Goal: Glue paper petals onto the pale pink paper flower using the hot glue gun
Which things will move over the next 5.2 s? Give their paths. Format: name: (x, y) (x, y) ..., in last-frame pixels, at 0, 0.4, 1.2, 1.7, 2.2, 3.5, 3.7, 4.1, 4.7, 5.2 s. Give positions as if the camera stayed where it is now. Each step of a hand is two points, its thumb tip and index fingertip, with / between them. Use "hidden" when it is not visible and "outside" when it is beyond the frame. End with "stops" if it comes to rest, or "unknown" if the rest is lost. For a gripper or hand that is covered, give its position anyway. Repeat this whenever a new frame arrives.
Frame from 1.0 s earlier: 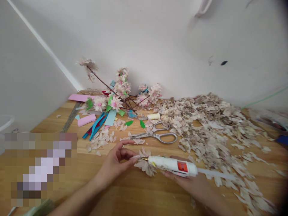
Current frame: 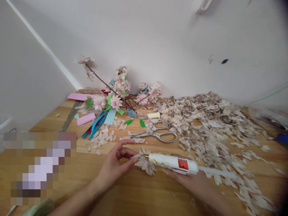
white hot glue gun: (174, 164) (176, 153) (173, 151) stops
pale pink paper flower: (146, 162) (146, 162) (146, 162) (145, 161) (145, 164) (147, 170) (148, 171) (148, 172) (145, 167) (143, 167)
small pale paper petal: (138, 157) (138, 155) (133, 152) (132, 150) (130, 151) hidden hidden hidden hidden hidden
left hand: (140, 158)/(134, 143) (137, 158)/(134, 141) (133, 153)/(127, 137) (129, 150)/(124, 136) (125, 153)/(127, 146) (135, 169)/(143, 165) (136, 171)/(147, 167) (139, 174)/(151, 170) (138, 167)/(134, 146) (142, 166)/(136, 150)
right hand: (165, 168)/(165, 168) (167, 156)/(165, 154) (179, 162)/(184, 156) (146, 159)/(148, 159) (153, 164)/(149, 166) (152, 162)/(150, 165) (152, 164)/(148, 166) (154, 165)/(149, 169) (153, 166)/(150, 175) (150, 167)/(148, 175)

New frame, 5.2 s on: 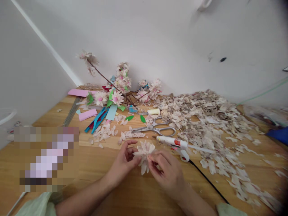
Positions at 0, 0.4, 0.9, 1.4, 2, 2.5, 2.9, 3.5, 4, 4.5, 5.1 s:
left hand: (144, 156)/(137, 143) (145, 158)/(136, 144) (145, 157)/(135, 144) (143, 155)/(134, 144) (141, 152)/(133, 143) (135, 149)/(129, 141) (135, 148)/(127, 138) (135, 149)/(125, 139) (138, 153)/(131, 142) stops
right hand: (152, 157)/(150, 164) (151, 157)/(149, 165) (151, 157)/(149, 164) (151, 156)/(150, 163) (153, 155)/(151, 161) (149, 156)/(146, 158) (148, 157)/(144, 159) stops

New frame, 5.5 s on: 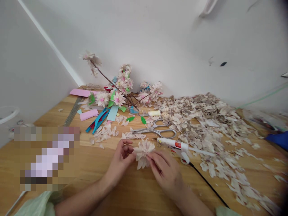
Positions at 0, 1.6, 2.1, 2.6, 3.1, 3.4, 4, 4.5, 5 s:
white hot glue gun: (174, 144) (174, 144) (175, 145) (183, 140) (178, 145) (175, 150) (170, 157) stops
pale pink paper flower: (144, 154) (145, 162) stops
small pale paper petal: hidden hidden (110, 131) (119, 134) (125, 135) (133, 144) (136, 151) stops
left hand: (137, 152)/(131, 144) (107, 137)/(113, 123) (110, 133)/(111, 122) (120, 132)/(116, 125) (128, 137)/(123, 128) (133, 146)/(132, 135) (135, 152)/(137, 137) stops

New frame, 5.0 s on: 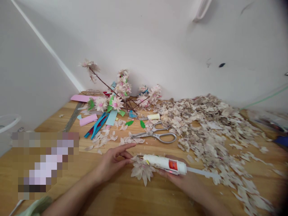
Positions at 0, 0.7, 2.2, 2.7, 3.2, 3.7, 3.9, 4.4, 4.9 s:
white hot glue gun: (165, 164) (165, 165) (167, 165) (173, 158) (181, 152) stops
pale pink paper flower: (143, 169) (143, 169) (143, 169) (143, 169) (143, 169) (143, 169) (142, 169) (147, 163) (147, 162)
small pale paper petal: (134, 158) (134, 159) (134, 159) (134, 157) (132, 152) (131, 149) (129, 150) (134, 156) (137, 163)
left hand: (132, 159)/(136, 144) (132, 159)/(136, 145) (135, 161)/(136, 143) (135, 160)/(134, 144) (132, 155)/(131, 152) (130, 151)/(130, 148) (129, 151)/(129, 149) (129, 157)/(134, 157) (131, 166)/(139, 165)
right hand: (157, 168)/(161, 173) (158, 168)/(161, 174) (157, 169)/(162, 174) (164, 163)/(164, 159) (175, 155)/(175, 152) (171, 176)/(174, 172) (145, 167)/(144, 164) (152, 160)/(151, 163) (153, 160)/(151, 164)

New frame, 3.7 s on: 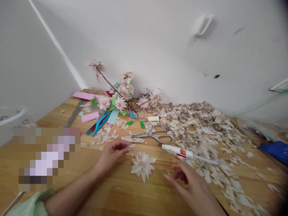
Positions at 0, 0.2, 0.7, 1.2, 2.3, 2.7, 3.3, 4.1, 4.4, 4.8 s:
pale pink paper flower: (143, 165) (142, 166) (147, 160) (148, 159) (149, 163) (150, 163) (152, 164) stops
small pale paper petal: (132, 146) (131, 147) (136, 152) (139, 159) (140, 158) (141, 160) (138, 152) (141, 155) (140, 155) (139, 152)
left hand: (132, 149)/(131, 146) (131, 148)/(131, 147) (131, 154)/(137, 154) (134, 162)/(141, 161) (132, 162)/(139, 159) (135, 166)/(142, 164) (130, 155)/(137, 152) (132, 160)/(139, 156) (131, 159)/(138, 156) (130, 156)/(138, 154)
right hand: (169, 174)/(171, 170) (144, 165)/(144, 162) (151, 158)/(150, 161) (153, 158)/(151, 161) (155, 159)/(153, 164) (153, 160)/(152, 164) (156, 157)/(155, 162) (154, 159)/(156, 164) stops

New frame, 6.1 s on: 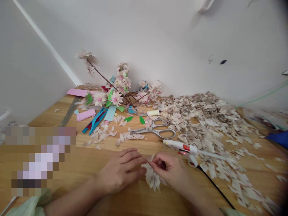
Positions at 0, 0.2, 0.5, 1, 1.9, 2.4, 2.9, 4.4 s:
left hand: (142, 171)/(147, 171) (142, 172)/(147, 172) (143, 172)/(146, 172) (134, 169)/(146, 166) (127, 184)/(149, 171) (128, 181)/(149, 169) (127, 179)/(147, 167) (126, 179)/(146, 168)

